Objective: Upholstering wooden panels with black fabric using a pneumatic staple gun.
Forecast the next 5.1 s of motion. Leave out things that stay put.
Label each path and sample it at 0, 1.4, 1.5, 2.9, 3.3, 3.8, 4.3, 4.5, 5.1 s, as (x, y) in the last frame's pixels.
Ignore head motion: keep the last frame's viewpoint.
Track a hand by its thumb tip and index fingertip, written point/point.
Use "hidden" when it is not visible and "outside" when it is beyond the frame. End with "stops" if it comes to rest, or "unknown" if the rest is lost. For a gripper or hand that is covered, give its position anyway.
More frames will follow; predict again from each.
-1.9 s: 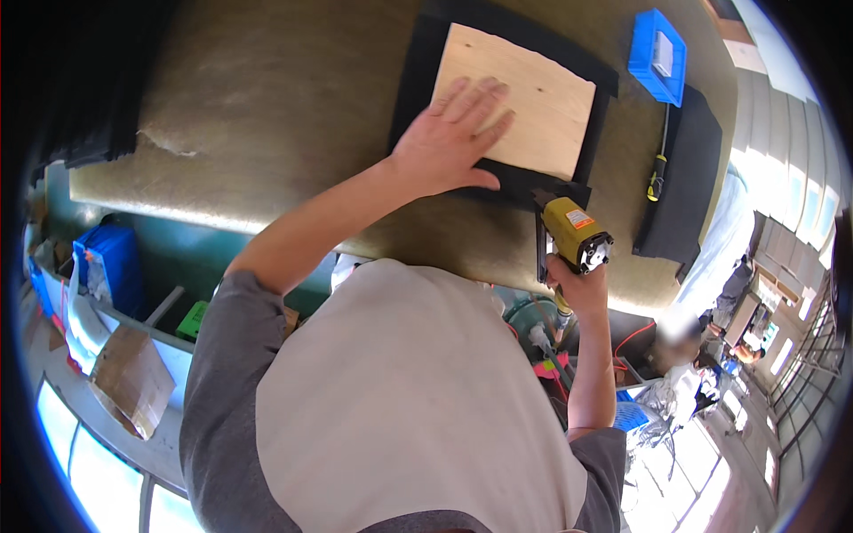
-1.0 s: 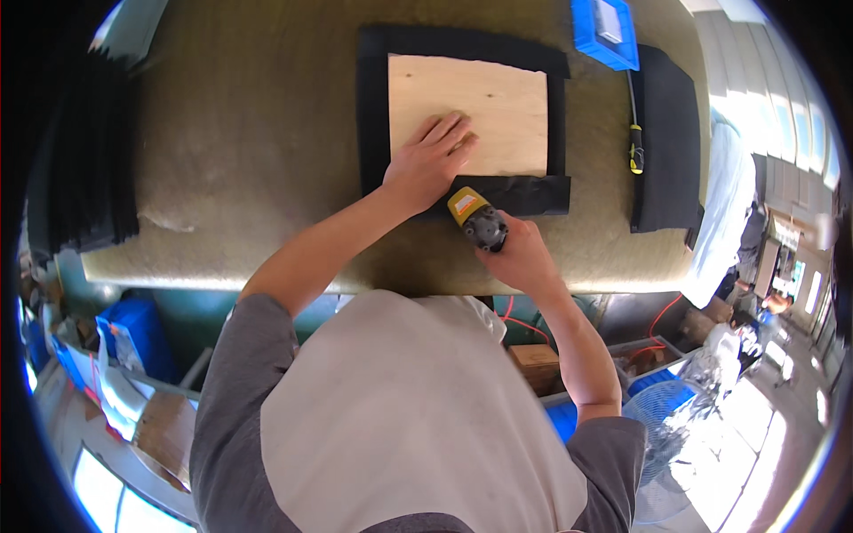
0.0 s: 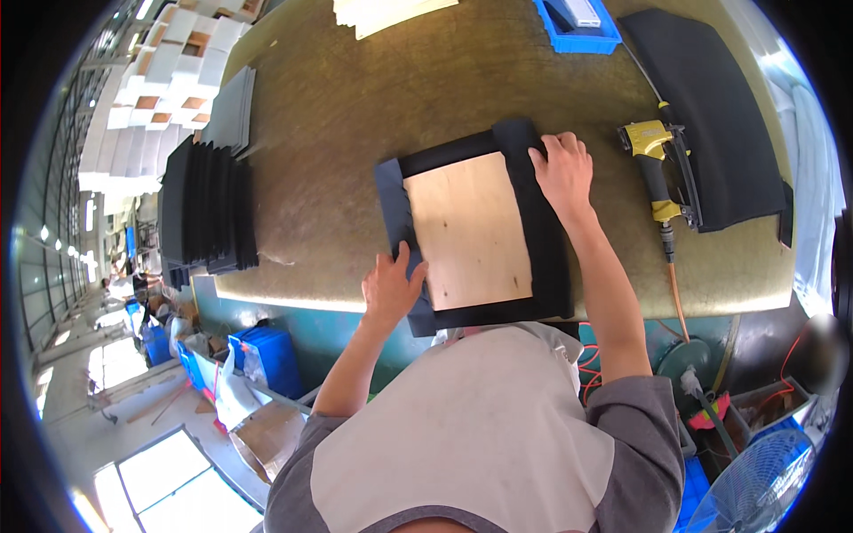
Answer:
plywood panel wrapped in black fabric: (472, 229) (479, 246) (476, 246) (477, 236) (479, 238) (471, 246) (475, 244) (481, 242) (475, 253)
yellow pneumatic staple gun: (656, 163) (656, 163) (656, 163) (605, 148) (577, 138) (577, 138) (577, 138) (596, 133) (430, 185)
left hand: (421, 265)/(399, 243) (527, 193)/(531, 170) (527, 196)/(528, 171) (455, 197)/(438, 173) (406, 202)/(403, 196) (437, 221)/(428, 210) (420, 233)/(418, 205) (427, 229)/(422, 209) (448, 237)/(434, 216)
right hand: (536, 151)/(544, 146) (576, 191)/(573, 170) (602, 191)/(603, 163) (603, 178)/(608, 150) (446, 178)/(441, 168) (422, 200)/(410, 196) (476, 220)/(464, 209) (601, 174)/(615, 135) (458, 202)/(455, 196)

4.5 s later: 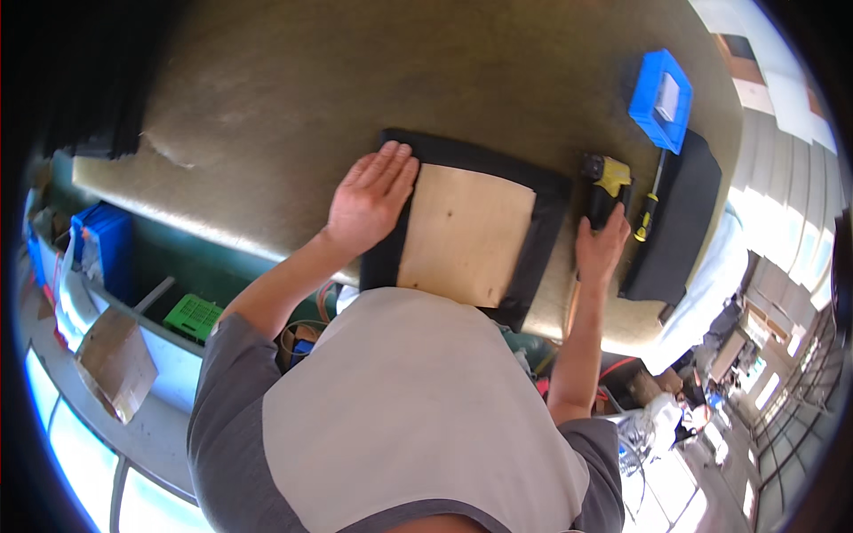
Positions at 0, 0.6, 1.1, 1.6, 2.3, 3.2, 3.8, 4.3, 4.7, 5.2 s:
yellow pneumatic staple gun: (605, 192) (481, 172) (452, 167) (549, 238) (538, 206) (490, 184) (571, 255) (566, 210) (567, 216) (624, 227)
left hand: (402, 185)/(409, 160) (421, 204)/(419, 175) (420, 204)/(420, 183) (455, 188)/(467, 157) (465, 211)/(474, 183) (424, 202)/(425, 184) (470, 218)/(476, 192) (499, 224)/(512, 200) (495, 222)/(506, 201) (392, 278)/(393, 248)
right hand: (580, 217)/(612, 199) (490, 201)/(482, 186) (461, 191)/(462, 190) (537, 256)/(537, 249) (527, 228)/(527, 231) (479, 206)/(482, 208) (548, 270)/(550, 265) (551, 227)/(550, 230) (552, 229)/(552, 233) (567, 200)/(586, 180)

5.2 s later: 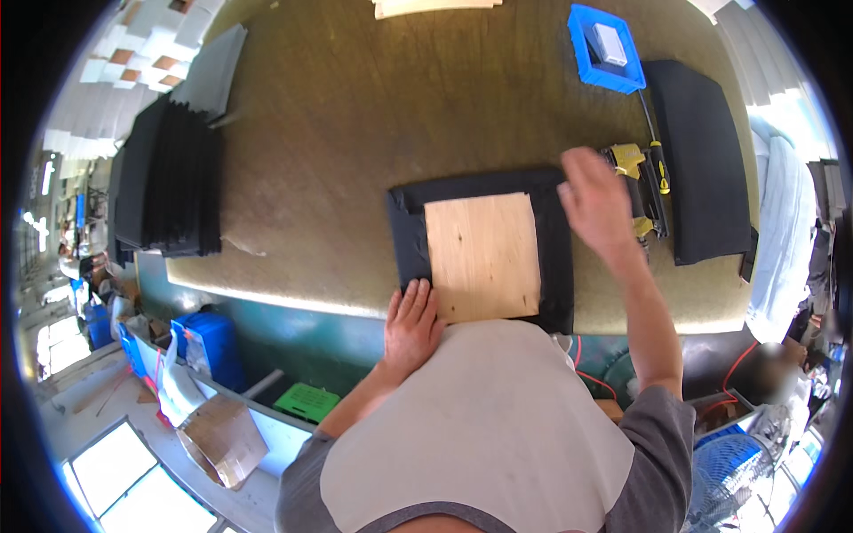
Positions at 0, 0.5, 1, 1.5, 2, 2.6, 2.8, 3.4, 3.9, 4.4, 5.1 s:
plywood panel wrapped in black fabric: (482, 256) (425, 206) (451, 241) (449, 251) (449, 256) (448, 257) (450, 256) (455, 256) (450, 251) stops
yellow pneumatic staple gun: (637, 184) (637, 184) (637, 184) (637, 184) (637, 184) (629, 179) (635, 182) (565, 218) (546, 175) stops
left hand: (442, 314)/(434, 287) (441, 174)/(430, 148) (471, 210)/(476, 192) (494, 180)/(501, 170) (506, 197)/(514, 189) (518, 229)/(521, 200) (518, 231)/(521, 206) (517, 232)/(523, 218) (374, 202)/(357, 181) (403, 226)/(392, 209) (406, 241)/(393, 208)
right hand: (567, 190)/(571, 162) (480, 297)/(496, 276) (527, 174)/(531, 173) (526, 179)/(529, 179) (514, 217)/(513, 205) (619, 213)/(642, 181) (621, 207)/(631, 186) (563, 240)/(566, 242) (476, 207)/(467, 173) (396, 190)/(389, 186) (418, 248)/(412, 238)

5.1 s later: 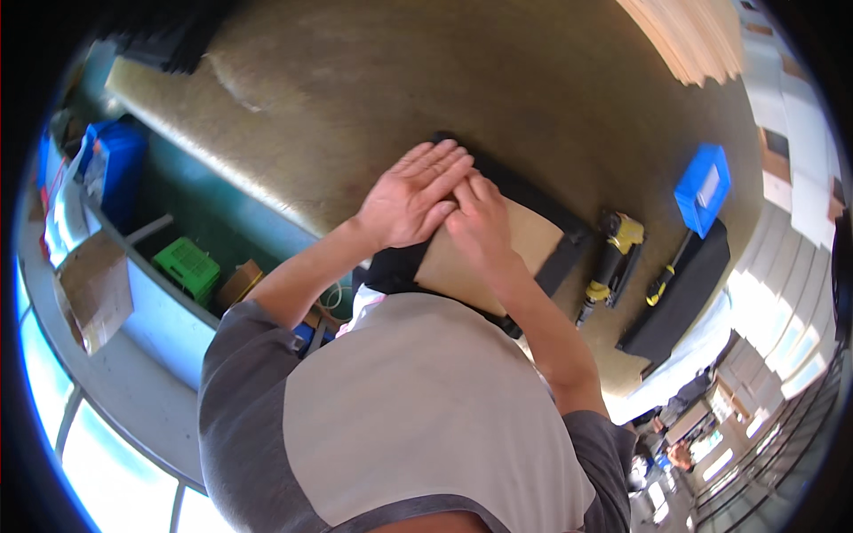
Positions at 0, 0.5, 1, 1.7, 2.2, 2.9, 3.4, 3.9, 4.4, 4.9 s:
plywood panel wrapped in black fabric: (482, 245) (465, 266) (408, 270) (407, 277) (497, 268) (475, 252) (459, 253) (435, 253) (490, 268) (536, 271)
yellow pneumatic staple gun: (614, 253) (618, 242) (491, 188) (513, 212) (561, 276) (555, 230) (525, 211) (496, 194) (570, 287) (562, 297)
left hand: (448, 202)/(459, 158) (438, 198)/(452, 172) (438, 208)/(450, 175) (441, 210)/(455, 182) (496, 204)/(512, 190) (479, 229)/(493, 208) (451, 220)/(462, 199) (437, 203)/(445, 187) (462, 213)/(479, 190) (536, 227)/(546, 219)
right hand: (447, 211)/(448, 196) (597, 262)/(633, 243) (508, 216)/(503, 200) (517, 233)/(520, 223) (545, 294)/(545, 286) (537, 250)/(534, 249) (515, 234)/(513, 231) (496, 218)/(495, 221) (551, 300)/(553, 297) (542, 307)/(543, 304)

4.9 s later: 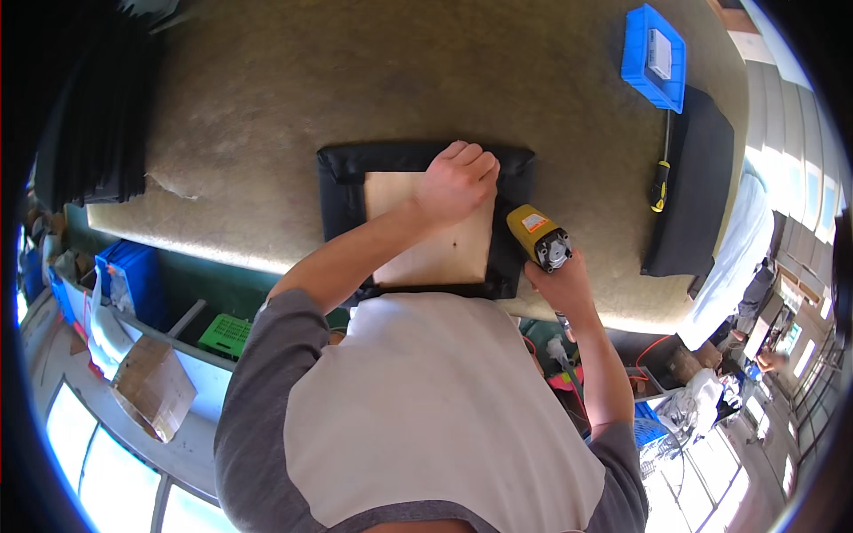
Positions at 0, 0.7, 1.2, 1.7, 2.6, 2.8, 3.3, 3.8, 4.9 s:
plywood panel wrapped in black fabric: (428, 227) (428, 226) (431, 229) (328, 211) hidden hidden hidden hidden hidden
yellow pneumatic staple gun: (540, 243) (518, 186) (589, 258) (575, 262) (559, 247) (592, 266) (599, 281) stops
black fabric sheet: (696, 184) (696, 184) (696, 184) (696, 184) (696, 184) (696, 184) (701, 204) (715, 225) (500, 53)
left hand: (489, 180)/(494, 168) (474, 212)/(477, 197) (400, 155)/(387, 135) (255, 121)/(234, 144) (98, 81)/(92, 73) unknown
right hand: (532, 260)/(536, 256) (513, 204)/(515, 206) (565, 260)/(576, 260) (557, 259)/(571, 256) (550, 271)/(581, 251) (574, 273)/(603, 259) (648, 243)/(654, 243) (634, 265)/(659, 257) (644, 62)/(631, 36)

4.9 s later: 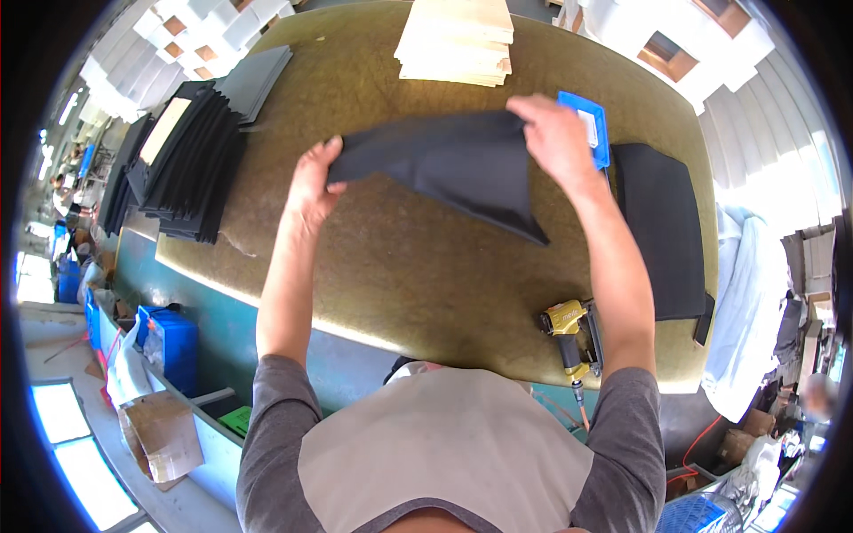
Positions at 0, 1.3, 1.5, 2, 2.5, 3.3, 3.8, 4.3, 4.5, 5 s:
black fabric sheet: (450, 163) (440, 195) (437, 190) (437, 183) (434, 188) (434, 210) (435, 209) (438, 215) (438, 215) (439, 209)
bare plywood panel: (460, 16) (460, 16) (460, 16) (467, 23) (497, 17) (452, 199) (450, 204) stops
left hand: (334, 144)/(334, 154) (503, 313)/(511, 283) (504, 323)/(514, 290) (509, 331)/(519, 296) (508, 326)/(519, 297) (514, 339)/(526, 315) (513, 342)/(524, 318) (508, 349)/(522, 330) stops
right hand: (529, 131)/(511, 117) (521, 299)/(521, 271) (540, 161)/(540, 149) (513, 25)/(527, 41) (563, 31)/(560, 34) (522, 261)/(520, 251) (514, 262)/(514, 257) (513, 262)/(510, 262) (510, 267)/(508, 271) (517, 215)/(527, 218)

